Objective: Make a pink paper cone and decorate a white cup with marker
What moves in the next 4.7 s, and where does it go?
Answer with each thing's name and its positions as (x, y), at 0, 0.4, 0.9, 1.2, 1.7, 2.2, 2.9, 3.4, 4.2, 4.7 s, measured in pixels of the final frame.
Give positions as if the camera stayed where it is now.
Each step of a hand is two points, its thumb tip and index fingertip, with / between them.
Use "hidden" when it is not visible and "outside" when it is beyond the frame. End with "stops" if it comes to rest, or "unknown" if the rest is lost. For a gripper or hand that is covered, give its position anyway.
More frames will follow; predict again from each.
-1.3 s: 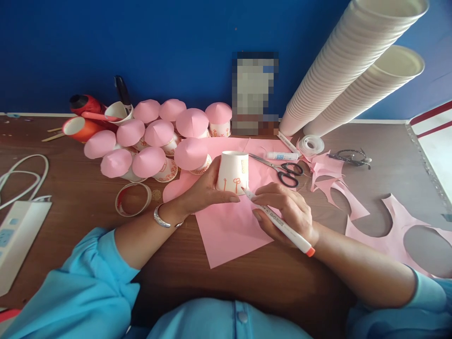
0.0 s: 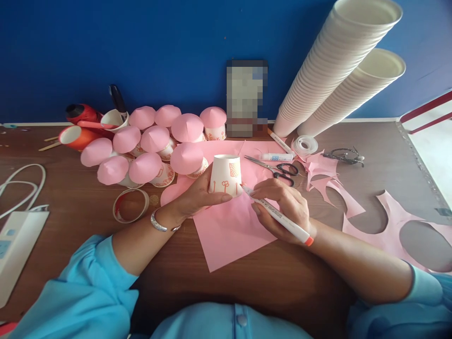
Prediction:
left hand: (235, 197)/(236, 166) (233, 199)/(240, 171) (232, 201)/(241, 171) (231, 201)/(240, 166) (232, 201)/(241, 167) (233, 201)/(241, 177) stops
right hand: (256, 201)/(252, 199) (253, 206)/(251, 204) (251, 206)/(248, 204) (250, 205)/(248, 204) (251, 206)/(247, 204) (251, 206)/(248, 205) (249, 207)/(247, 205) (250, 204)/(248, 203) (251, 203)/(249, 203) (253, 201)/(249, 202)

